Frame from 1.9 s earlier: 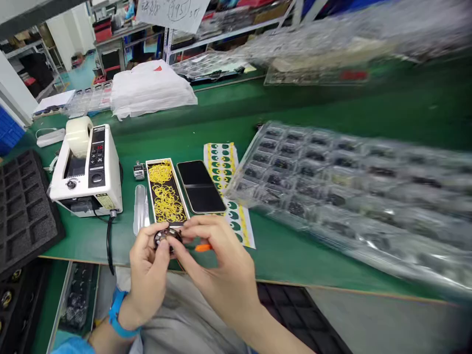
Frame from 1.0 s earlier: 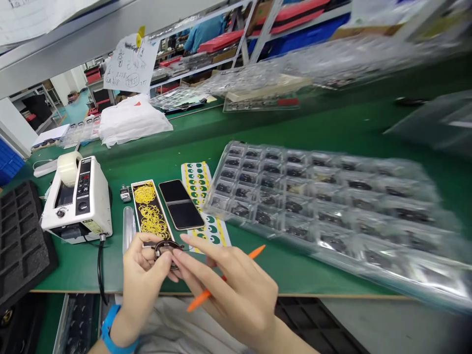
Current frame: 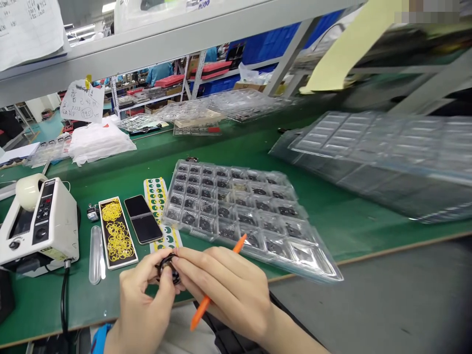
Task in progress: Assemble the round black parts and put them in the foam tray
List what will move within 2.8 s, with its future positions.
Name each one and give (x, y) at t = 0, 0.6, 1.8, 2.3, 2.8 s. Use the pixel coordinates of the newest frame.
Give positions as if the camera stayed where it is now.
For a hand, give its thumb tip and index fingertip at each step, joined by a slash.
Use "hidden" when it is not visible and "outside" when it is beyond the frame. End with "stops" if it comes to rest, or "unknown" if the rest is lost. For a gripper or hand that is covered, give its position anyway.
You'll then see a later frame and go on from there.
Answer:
orange plastic stick: (218, 282) (226, 283) (175, 276) (151, 278) (157, 276)
round black part: (169, 269) (154, 272) (125, 265) (116, 273) (128, 277)
left hand: (171, 265)/(174, 250) (162, 264)/(153, 265) (124, 264)/(130, 268) (40, 284)/(58, 276) (44, 258)/(47, 268)
right hand: (186, 272)/(174, 256) (167, 306)/(168, 249) (137, 263)/(154, 288) (124, 280)/(124, 269) (128, 283)/(143, 276)

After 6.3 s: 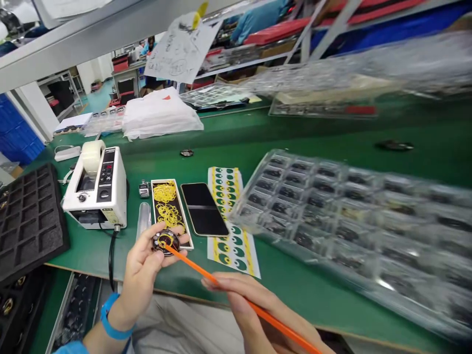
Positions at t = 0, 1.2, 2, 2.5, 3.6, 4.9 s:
orange plastic stick: (243, 300) (267, 312) (207, 305) hidden (227, 256) outside
round black part: (166, 242) (180, 252) (173, 249) (164, 258) (160, 245) (139, 240)
yellow rubber ring: (167, 241) (180, 251) (174, 248) (166, 255) (185, 254) hidden
left hand: (161, 249)/(165, 226) (183, 256)/(181, 235) (178, 251)/(172, 233) (178, 254)/(173, 251) (161, 254)/(166, 234) (141, 237)/(135, 227)
right hand: (246, 317)/(211, 267) (254, 303)/(247, 291) (199, 294)/(185, 279) unknown

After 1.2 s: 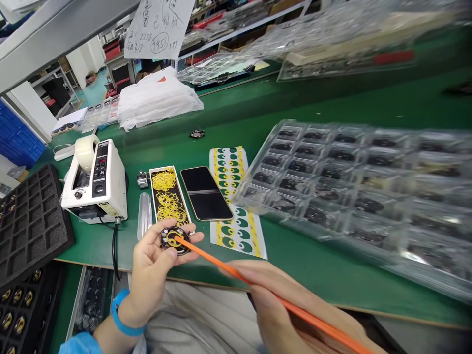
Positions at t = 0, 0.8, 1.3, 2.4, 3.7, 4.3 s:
orange plastic stick: (265, 293) (206, 290) hidden (224, 240) outside (206, 246)
round black part: (175, 240) (170, 237) (162, 247) (159, 235) (138, 231) (167, 244)
yellow rubber ring: (175, 239) (171, 236) (163, 244) (182, 241) hidden hidden
left hand: (177, 243)/(175, 223) (174, 240)/(169, 222) (174, 242)/(170, 240) (161, 244)/(165, 223) (139, 229)/(135, 219) (162, 249)/(166, 230)
right hand: (253, 284)/(243, 273) (200, 279)/(183, 266) unknown

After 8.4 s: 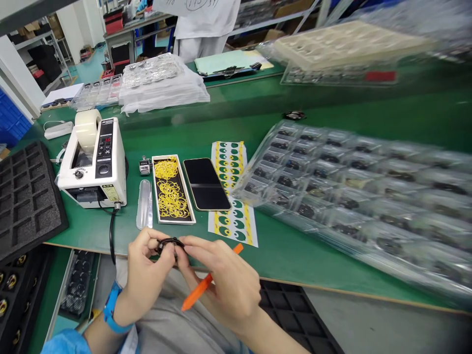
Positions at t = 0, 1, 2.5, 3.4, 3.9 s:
orange plastic stick: (212, 278) (218, 290) (231, 245) (246, 261) (244, 260)
round black part: (170, 247) (169, 254) (193, 243) (207, 259) (204, 259)
piece of clear tape: hidden hidden hidden (205, 270) (213, 278)
left hand: (172, 242)/(170, 247) (180, 256)/(174, 258) (113, 198)/(112, 208) (203, 255)/(196, 268) (207, 258)/(217, 251)
right hand: (176, 252)/(187, 244) (181, 257)/(186, 279) (212, 250)/(192, 250) (229, 260)/(210, 271) (221, 259)/(207, 267)

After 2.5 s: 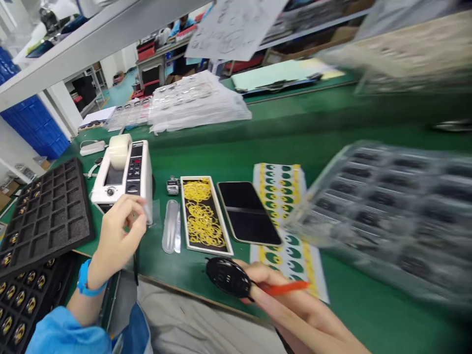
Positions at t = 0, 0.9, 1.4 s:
orange plastic stick: (280, 289) (302, 314) (299, 311)
round black part: (229, 277) (246, 299) (242, 298)
piece of clear tape: hidden (242, 310) (253, 322)
left hand: (142, 215)/(141, 225) (239, 292)/(231, 306) (244, 296)/(257, 290)
right hand: (252, 289)/(228, 285) (272, 304)/(253, 317) (262, 301)/(248, 310)

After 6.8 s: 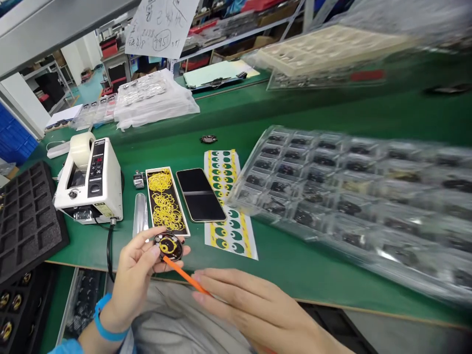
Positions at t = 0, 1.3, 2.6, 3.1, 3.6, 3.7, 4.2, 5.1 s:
orange plastic stick: (203, 290) (285, 309) (191, 216) outside (470, 175) (329, 220) (215, 254) (210, 257)
round black part: (168, 247) (169, 256) (150, 245) (165, 246) (185, 247) (198, 239) (162, 238) (167, 257)
small gray disc: hidden hidden hidden hidden hidden hidden (176, 247) (166, 258)
left hand: (161, 243)/(167, 231) (179, 253)/(168, 250) (160, 251)/(152, 235) unknown
right hand: (225, 315)/(211, 264) (266, 303)/(233, 280) (198, 219)/(187, 216) outside (428, 178)/(420, 197) (318, 217)/(302, 228) (179, 251)/(177, 249) (166, 252)/(176, 263)

